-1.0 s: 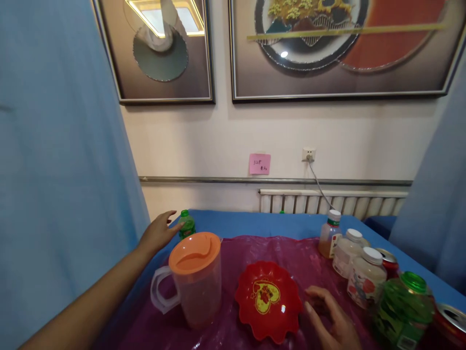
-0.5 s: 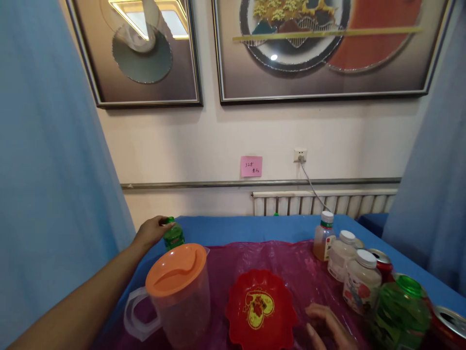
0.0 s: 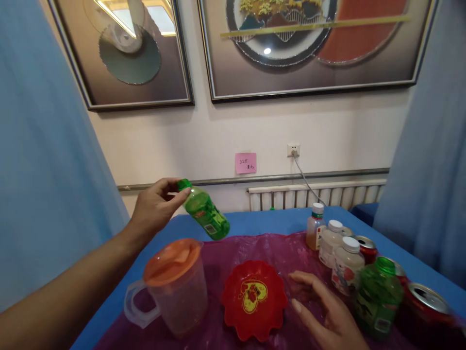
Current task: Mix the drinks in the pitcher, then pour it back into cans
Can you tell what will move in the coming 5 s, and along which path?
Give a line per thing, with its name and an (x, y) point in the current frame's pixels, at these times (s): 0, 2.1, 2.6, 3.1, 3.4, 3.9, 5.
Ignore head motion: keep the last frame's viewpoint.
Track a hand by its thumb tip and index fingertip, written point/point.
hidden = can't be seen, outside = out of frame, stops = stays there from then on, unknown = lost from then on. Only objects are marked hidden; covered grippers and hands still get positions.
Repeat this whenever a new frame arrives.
small green plastic bottle: (205, 211) (256, 274) (255, 271) stops
clear pitcher with orange lid: (178, 289) (183, 281) (186, 251) (194, 243) (197, 237) hidden (197, 230)
left hand: (198, 193)/(193, 187) (145, 281)/(147, 292) (166, 208)/(151, 233) (202, 189)/(179, 210) (209, 186)/(185, 202) unknown
right hand: (293, 301)/(287, 278) (259, 296)/(259, 266) stops

